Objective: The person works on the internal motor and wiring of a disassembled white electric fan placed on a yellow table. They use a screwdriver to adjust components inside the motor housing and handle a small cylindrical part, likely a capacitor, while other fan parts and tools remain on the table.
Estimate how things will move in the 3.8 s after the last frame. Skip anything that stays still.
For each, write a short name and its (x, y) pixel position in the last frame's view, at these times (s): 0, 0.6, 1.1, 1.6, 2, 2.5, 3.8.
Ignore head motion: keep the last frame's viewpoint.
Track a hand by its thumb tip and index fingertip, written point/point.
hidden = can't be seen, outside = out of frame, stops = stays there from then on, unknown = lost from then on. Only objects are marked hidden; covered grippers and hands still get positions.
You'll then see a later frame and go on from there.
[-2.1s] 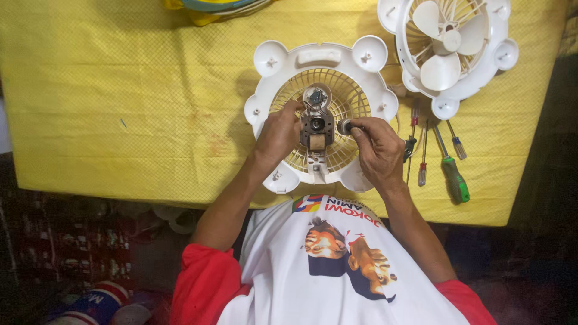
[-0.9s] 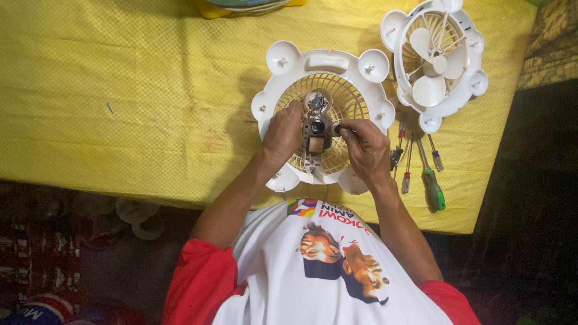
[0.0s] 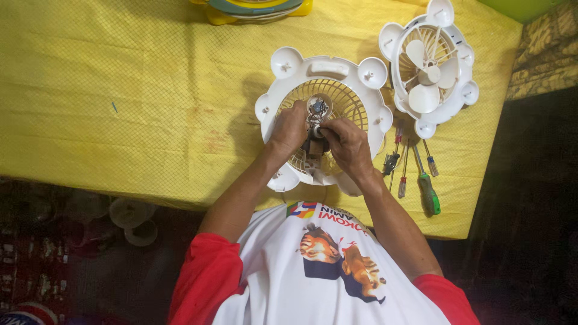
left hand: (302, 118)/(302, 113) (303, 119)/(302, 110) (303, 119)/(301, 113) (320, 135)/(321, 115) (313, 124)/(322, 109) (308, 118)/(316, 104) (299, 119)/(308, 104)
right hand: (323, 130)/(323, 125) (320, 131)/(320, 125) (321, 130)/(322, 125) (344, 121)/(342, 112) (332, 128)/(330, 118) (325, 127)/(324, 122) (323, 125)/(327, 117)

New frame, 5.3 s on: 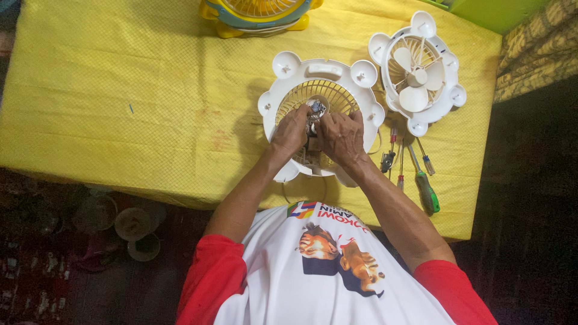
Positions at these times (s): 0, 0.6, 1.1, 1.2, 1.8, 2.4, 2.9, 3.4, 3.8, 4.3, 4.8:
left hand: (300, 124)/(307, 113) (303, 128)/(310, 119) (312, 136)/(317, 121) (314, 136)/(317, 121) (310, 131)/(313, 119) (309, 132)/(313, 121) (297, 123)/(307, 114) (297, 122)/(306, 114) (298, 123)/(306, 116) (307, 123)/(312, 118) (310, 123)/(315, 116)
right hand: (316, 123)/(326, 127) (318, 121)/(321, 120) (344, 115)/(342, 109) (344, 115)/(343, 109) (338, 136)/(325, 129) (330, 130)/(320, 124) (324, 134)/(319, 124) (320, 131)/(323, 126) (350, 116)/(349, 109) (362, 112)/(363, 105) (340, 129)/(343, 111)

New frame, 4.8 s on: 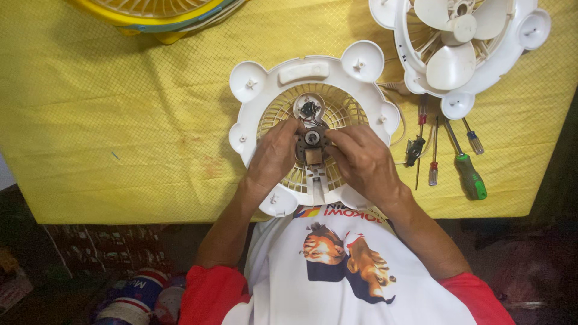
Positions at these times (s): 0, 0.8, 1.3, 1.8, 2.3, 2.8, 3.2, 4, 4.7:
small cylindrical metal rotor: (312, 138) hidden hidden (316, 137) (312, 136) (307, 119) (312, 120) (323, 123) (319, 135)
motor stator block with coil: (312, 147) (302, 149) (318, 144) (316, 147) (313, 148) (307, 131) (301, 127) (296, 121) (292, 116)
left hand: (295, 138)/(299, 129) (280, 145)/(280, 129) (280, 141)/(280, 126) (306, 148)/(293, 118) (302, 139)/(296, 118) (290, 128)/(295, 115) (282, 127)/(292, 114) (278, 126)/(287, 113) (274, 123)/(280, 105)
right hand: (330, 150)/(329, 132) (314, 176)/(295, 134) (323, 169)/(315, 134) (318, 175)/(306, 144) (316, 176)/(307, 144) (340, 138)/(339, 120) (337, 137)/(332, 128) (321, 130)/(319, 114) (320, 140)/(319, 135)

